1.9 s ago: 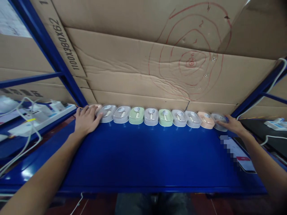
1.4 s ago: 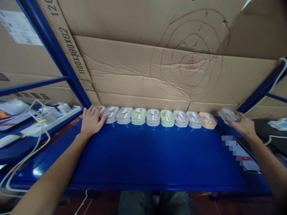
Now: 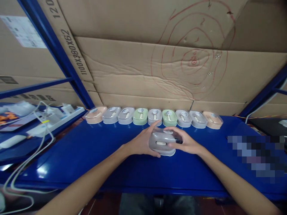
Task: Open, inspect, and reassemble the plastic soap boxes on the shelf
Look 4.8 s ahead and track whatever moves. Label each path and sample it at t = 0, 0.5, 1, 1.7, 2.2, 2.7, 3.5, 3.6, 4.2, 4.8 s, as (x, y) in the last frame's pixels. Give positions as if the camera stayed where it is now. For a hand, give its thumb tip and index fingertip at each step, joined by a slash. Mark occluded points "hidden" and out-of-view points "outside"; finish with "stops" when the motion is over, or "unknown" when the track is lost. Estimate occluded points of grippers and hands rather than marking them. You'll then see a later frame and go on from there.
gray soap box body: (161, 145) (161, 144) (162, 144) (162, 142) (170, 136) (157, 160) (158, 151) (158, 151) (160, 151) (160, 151)
clear lid of gray soap box: (165, 138) (188, 135) stops
white tray of gray soap box: (161, 147) (160, 144) (161, 144) (163, 151) (153, 139) (159, 135) (160, 131) stops
left hand: (161, 159)/(161, 120) (159, 159)/(163, 134) (160, 159)/(164, 134) (161, 158)/(162, 126) (158, 149)/(159, 132) (157, 139)/(157, 133) (156, 133)/(159, 128) (157, 136)/(161, 130) (158, 139)/(163, 131) (157, 134)/(161, 127)
right hand: (168, 145)/(164, 130) (193, 144)/(185, 132) (174, 152)/(168, 128) (161, 148)/(158, 133) (171, 145)/(167, 131) (159, 177)/(153, 155) (157, 163)/(154, 147) (157, 163)/(154, 146) (190, 115)/(187, 113) (209, 117)/(215, 115)

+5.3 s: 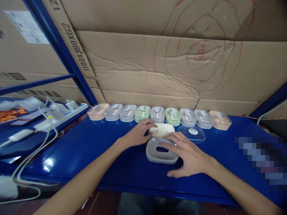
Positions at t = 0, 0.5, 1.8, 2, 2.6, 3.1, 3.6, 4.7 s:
gray soap box body: (162, 151) (164, 152) (170, 137) (168, 139) (167, 138) (157, 126) (158, 126) (166, 142)
clear lid of gray soap box: (192, 134) (192, 134) (192, 134) (192, 134) (192, 134) (184, 139) (181, 137) (164, 142)
white tray of gray soap box: (162, 130) (162, 131) (169, 138) (168, 139) (167, 137) (157, 126) (158, 126) hidden
left hand: (152, 132)/(158, 129) (154, 140)/(157, 130) (158, 151)/(165, 125) (162, 140)/(164, 127) (162, 138)/(163, 130) (153, 123)/(154, 117) (152, 118)/(154, 115) (164, 128)/(169, 128)
right hand: (167, 174)/(158, 145) (167, 167)/(163, 152) (170, 150)/(168, 131) (169, 152)/(165, 134) (175, 135)/(173, 132) (177, 143)/(174, 134) (177, 144)/(175, 127) (163, 153)/(162, 131)

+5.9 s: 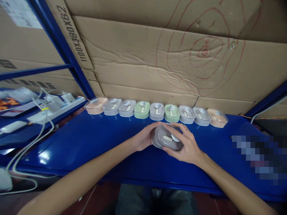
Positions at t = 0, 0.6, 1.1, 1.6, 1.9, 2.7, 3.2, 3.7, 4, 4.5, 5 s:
gray soap box body: (167, 139) (166, 139) (165, 130) (166, 131) (166, 131) (165, 137) (164, 138) (167, 140) (200, 124) (232, 132) (216, 143)
clear lid of gray soap box: (169, 137) (167, 137) (166, 130) (167, 130) (167, 130) (167, 136) (165, 136) (169, 137) (203, 121) (231, 130) (217, 141)
left hand: (162, 122)/(168, 126) (168, 133)/(168, 126) (160, 129)/(163, 118) (161, 127)/(163, 118) (161, 128)/(163, 120) (161, 129)/(164, 125) (160, 128)/(164, 126) (162, 127)/(166, 127) (158, 119)/(162, 125) (158, 120)/(162, 126) (159, 122)/(163, 126)
right hand: (164, 147)/(165, 126) (163, 150)/(162, 127) (177, 129)/(172, 125) (177, 129)/(173, 127) (177, 128)/(174, 127) (167, 151)/(166, 126) (166, 152)/(165, 126) (170, 152)/(167, 128) (196, 134)/(199, 114) (222, 139)/(231, 124) (205, 150)/(217, 136)

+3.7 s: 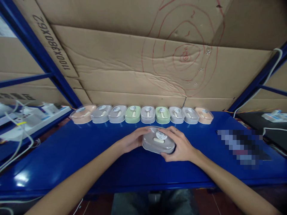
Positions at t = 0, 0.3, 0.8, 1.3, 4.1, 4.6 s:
gray soap box body: (158, 142) (185, 123) (210, 128) (200, 139) (53, 143) (53, 143)
clear lid of gray soap box: (159, 139) (185, 121) (211, 126) (201, 137) (52, 139) (52, 139)
peach soap box body: (204, 116) (204, 116) (204, 116) (204, 116) (208, 110) (159, 137)
clear lid of peach soap box: (204, 113) (204, 113) (204, 113) (204, 113) (208, 108) (159, 134)
left hand: (153, 130)/(157, 130) (148, 122)/(154, 127) (149, 124)/(154, 128) (150, 125)/(154, 129) (89, 130)/(74, 115) (159, 148)/(159, 125)
right hand: (162, 154)/(158, 130) (185, 133)/(186, 114) (208, 134)/(215, 120) (195, 147)/(204, 133) (207, 113)/(214, 107) (164, 147)/(154, 128)

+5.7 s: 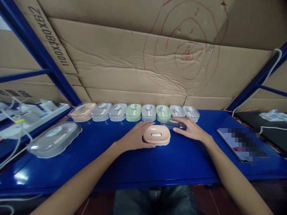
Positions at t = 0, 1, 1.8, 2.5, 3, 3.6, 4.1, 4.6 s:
peach soap box body: (157, 136) (156, 133) (162, 129) (175, 114) (177, 113) (165, 122) (160, 128) (158, 131)
clear lid of peach soap box: (174, 124) (185, 129) stops
white tray of peach soap box: (157, 135) (155, 133) (158, 139) (157, 127) (157, 127) (153, 129) (152, 135) (158, 131)
left hand: (156, 147)/(156, 123) (154, 147)/(155, 124) (159, 145)/(155, 118) (157, 139)/(153, 116) (156, 139)/(152, 115) (152, 134)/(152, 114) (148, 124)/(154, 118) (152, 131)/(154, 119)
right hand: (173, 129)/(171, 119) (164, 145)/(162, 119) (163, 137)/(163, 119) (184, 112)/(171, 109) (188, 110)/(175, 108) (166, 129)/(168, 114) (158, 142)/(162, 116) (158, 144)/(160, 119)

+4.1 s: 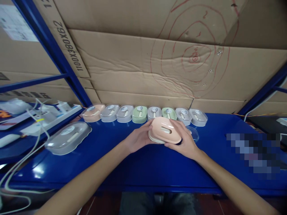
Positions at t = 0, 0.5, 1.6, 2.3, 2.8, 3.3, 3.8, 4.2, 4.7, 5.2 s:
peach soap box body: (165, 131) (163, 134) (152, 124) (155, 127) (163, 136) (164, 138) (165, 137) (163, 140) (158, 143) (141, 145)
clear lid of peach soap box: (192, 133) (192, 133) (173, 138) (174, 138) (165, 136) (165, 137) (165, 137) (162, 139) (158, 141) (139, 143)
white tray of peach soap box: (158, 138) (163, 134) (152, 124) (155, 126) hidden hidden hidden hidden hidden hidden
left hand: (154, 126)/(160, 121) (158, 134)/(160, 122) (148, 119)/(150, 118) (144, 116)/(154, 119) (157, 124)/(166, 126) (164, 137)/(164, 129) (161, 134)/(161, 125) (159, 128)/(161, 125) (158, 133)/(159, 126) (142, 138)/(143, 127)
right hand: (164, 145)/(168, 119) (163, 148)/(166, 122) (169, 145)/(167, 130) (170, 147)/(168, 125) (163, 148)/(162, 127) (162, 150)/(162, 128) (170, 133)/(168, 129) (166, 142)/(166, 136) (162, 144)/(172, 149) (167, 138)/(171, 149)

